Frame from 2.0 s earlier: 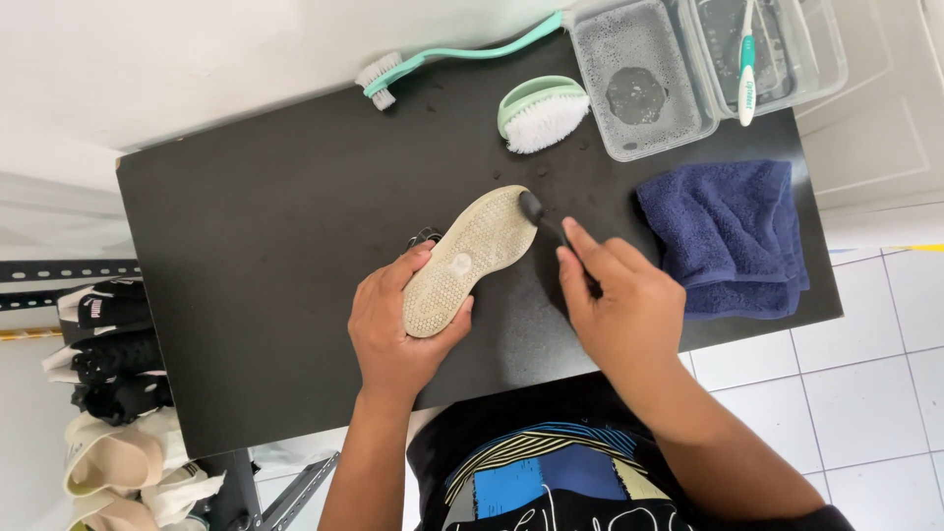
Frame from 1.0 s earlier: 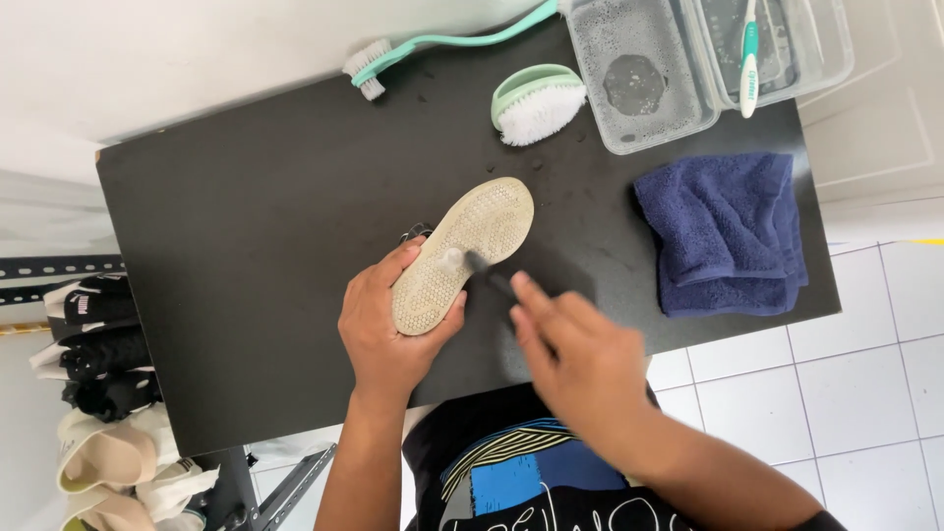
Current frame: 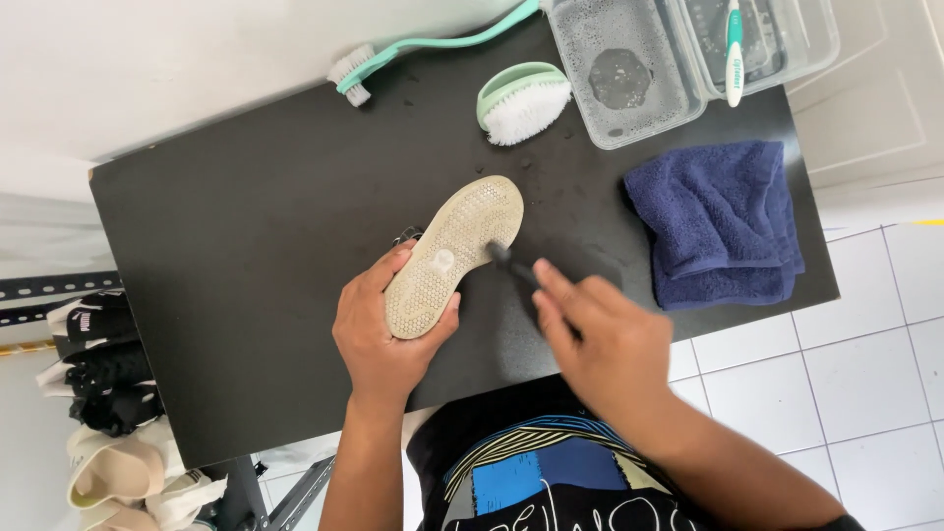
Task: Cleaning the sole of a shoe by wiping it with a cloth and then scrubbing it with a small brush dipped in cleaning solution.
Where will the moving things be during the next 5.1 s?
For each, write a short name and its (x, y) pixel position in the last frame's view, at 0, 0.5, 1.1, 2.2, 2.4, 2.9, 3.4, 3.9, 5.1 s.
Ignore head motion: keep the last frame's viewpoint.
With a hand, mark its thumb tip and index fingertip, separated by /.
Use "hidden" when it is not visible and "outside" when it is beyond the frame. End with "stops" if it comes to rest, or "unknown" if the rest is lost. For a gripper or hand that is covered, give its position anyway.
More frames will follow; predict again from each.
small black brush: (534, 282) (548, 247) (516, 224) (573, 240) (568, 236) (511, 242) (492, 270) (510, 278) (524, 288)
right hand: (540, 300)/(534, 272) (553, 261)/(546, 240) (520, 239)/(510, 218) (578, 250)/(573, 228) (569, 246)/(568, 225) (513, 253)/(506, 231) (498, 287)/(488, 264) (520, 290)/(510, 266) (530, 303)/(522, 277)

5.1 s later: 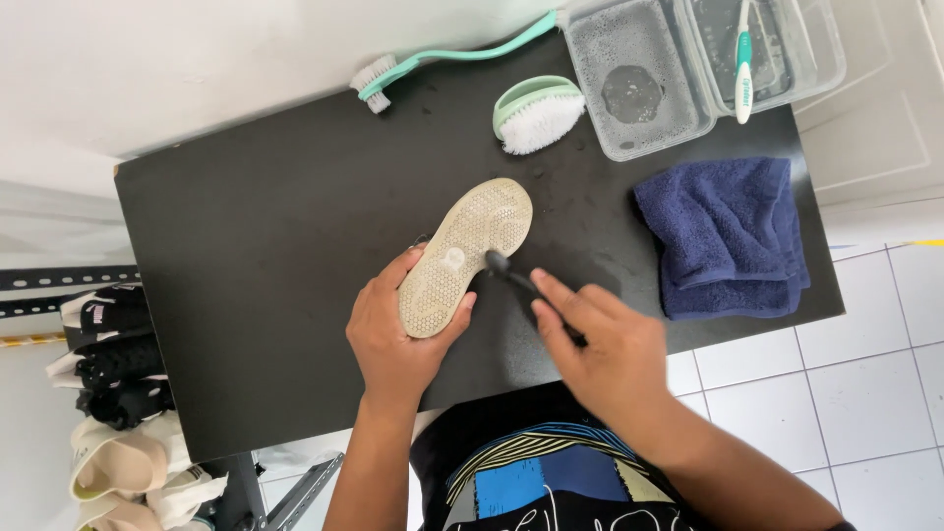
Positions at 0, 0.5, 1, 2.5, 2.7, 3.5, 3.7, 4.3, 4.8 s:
small black brush: (534, 292) (549, 261) (562, 259) (519, 239) (522, 252) (506, 250) (522, 222) (566, 224) (522, 268)
left hand: (473, 293)/(416, 254) (475, 293)/(419, 255) (473, 294)/(417, 258) (472, 293)/(417, 257) (473, 295)/(415, 257) (454, 296)/(452, 288) (455, 297)/(451, 292) (449, 293)/(445, 287) (449, 289)/(444, 284)
right hand: (540, 307)/(532, 281) (555, 277)/(547, 250) (565, 274)/(558, 248) (516, 252)/(518, 230) (523, 262)/(522, 241) (515, 257)/(512, 235) (519, 233)/(517, 209) (565, 233)/(563, 213) (528, 282)/(521, 261)

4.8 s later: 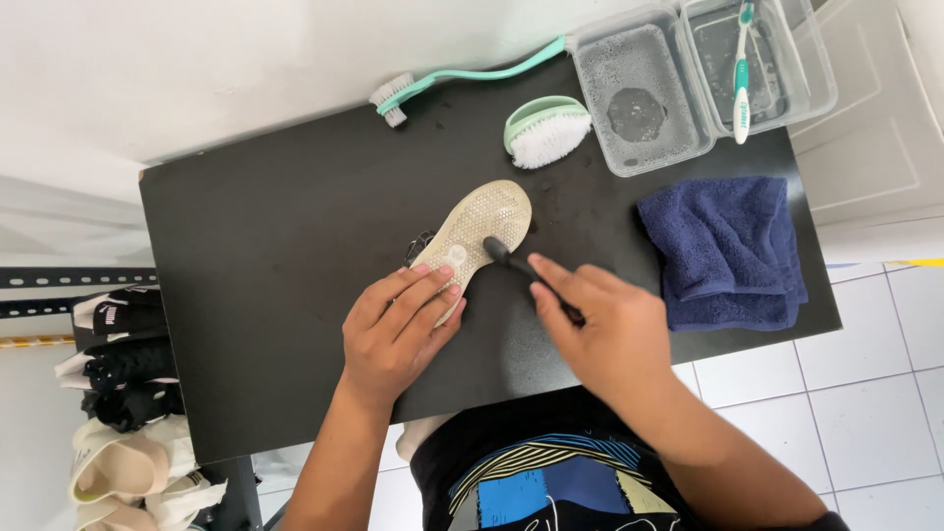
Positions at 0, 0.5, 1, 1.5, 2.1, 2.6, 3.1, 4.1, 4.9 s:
small black brush: (533, 276) (538, 273) (532, 253) (562, 238) (545, 243) (529, 210) (534, 294) (545, 269) (567, 240)
right hand: (538, 289)/(532, 268) (544, 288)/(538, 267) (535, 261)/(531, 242) (563, 249)/(561, 228) (548, 253)/(546, 231) (537, 218)/(533, 200) (546, 312)/(537, 290) (549, 281)/(542, 257) (566, 248)/(567, 228)

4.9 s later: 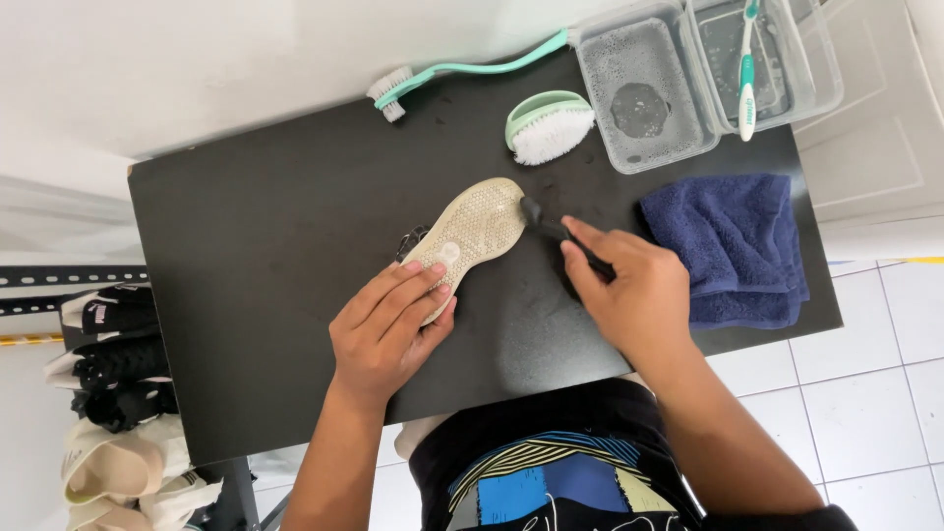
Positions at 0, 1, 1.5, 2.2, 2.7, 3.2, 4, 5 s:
small black brush: (568, 239) (536, 269) (526, 227) (525, 247) (534, 261) (564, 249) (554, 257) (562, 247)
right hand: (568, 247)/(568, 227) (539, 280)/(535, 259) (534, 236)/(531, 218) (525, 257)/(523, 235) (537, 273)/(533, 251) (564, 262)/(560, 236) (553, 271)/(552, 251) (564, 258)/(563, 237)

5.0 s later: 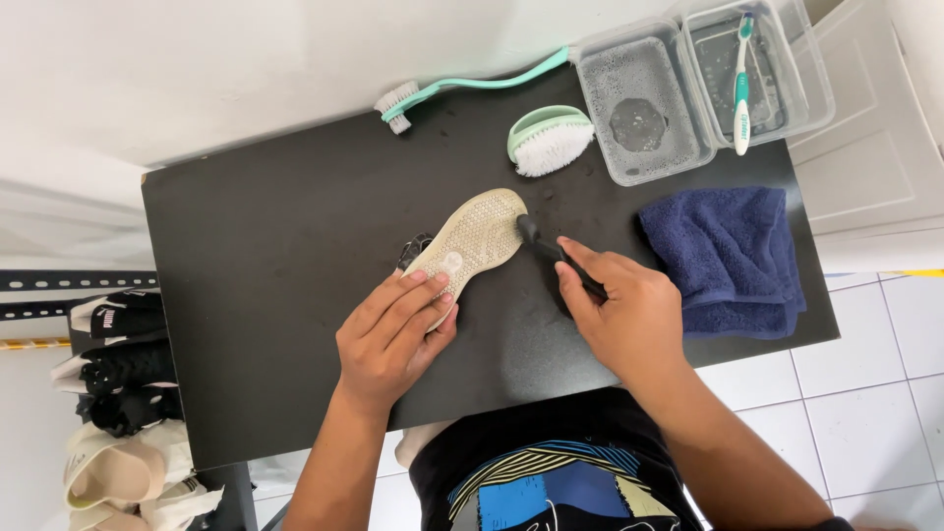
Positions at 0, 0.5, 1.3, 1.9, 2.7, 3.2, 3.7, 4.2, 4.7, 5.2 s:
small black brush: (563, 257) (569, 238) (498, 260) (499, 266) (558, 247) (548, 259) (541, 272) (539, 275) (550, 264) (545, 265)
left hand: (455, 298)/(450, 299) (456, 297)/(450, 299) (454, 297)/(449, 300) (456, 297)/(450, 299) (455, 298)/(451, 299) (456, 297)/(450, 299) (458, 297)/(450, 299) (455, 296)/(448, 298) (452, 291)/(442, 292) (445, 289)/(435, 287)
right hand: (565, 268)/(565, 247) (567, 247)/(572, 229) (502, 270)/(499, 250) (500, 279)/(497, 257) (556, 256)/(554, 232) (550, 274)/(548, 247) (546, 288)/(540, 263) (540, 290)/(536, 264) (551, 279)/(549, 253) (544, 282)/(542, 255)

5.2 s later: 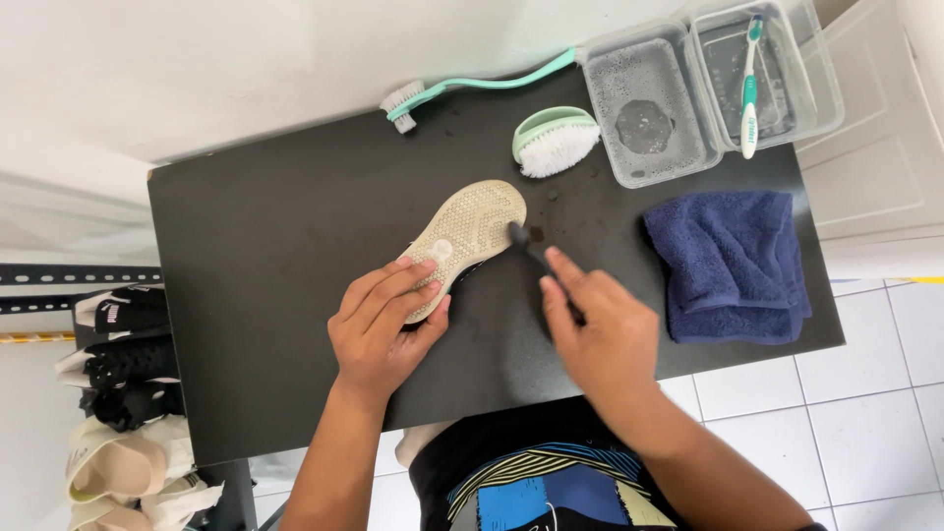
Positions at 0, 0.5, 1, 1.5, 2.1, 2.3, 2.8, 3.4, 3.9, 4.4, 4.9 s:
small black brush: (547, 267) (539, 264) (512, 242) (541, 245) (536, 282) (568, 238) (539, 213) (573, 232) (572, 257) (526, 294) (558, 254)
left hand: (447, 290)/(437, 287) (454, 298)/(447, 300) stops
right hand: (546, 284)/(544, 257) (537, 274)/(537, 254) (510, 256)/(515, 237) (539, 257)/(540, 234) (539, 297)/(536, 275) (566, 248)/(567, 229) (542, 222)/(537, 203) (574, 237)/(570, 218) (576, 264)/(572, 246) (530, 308)/(525, 289) (558, 264)/(555, 244)

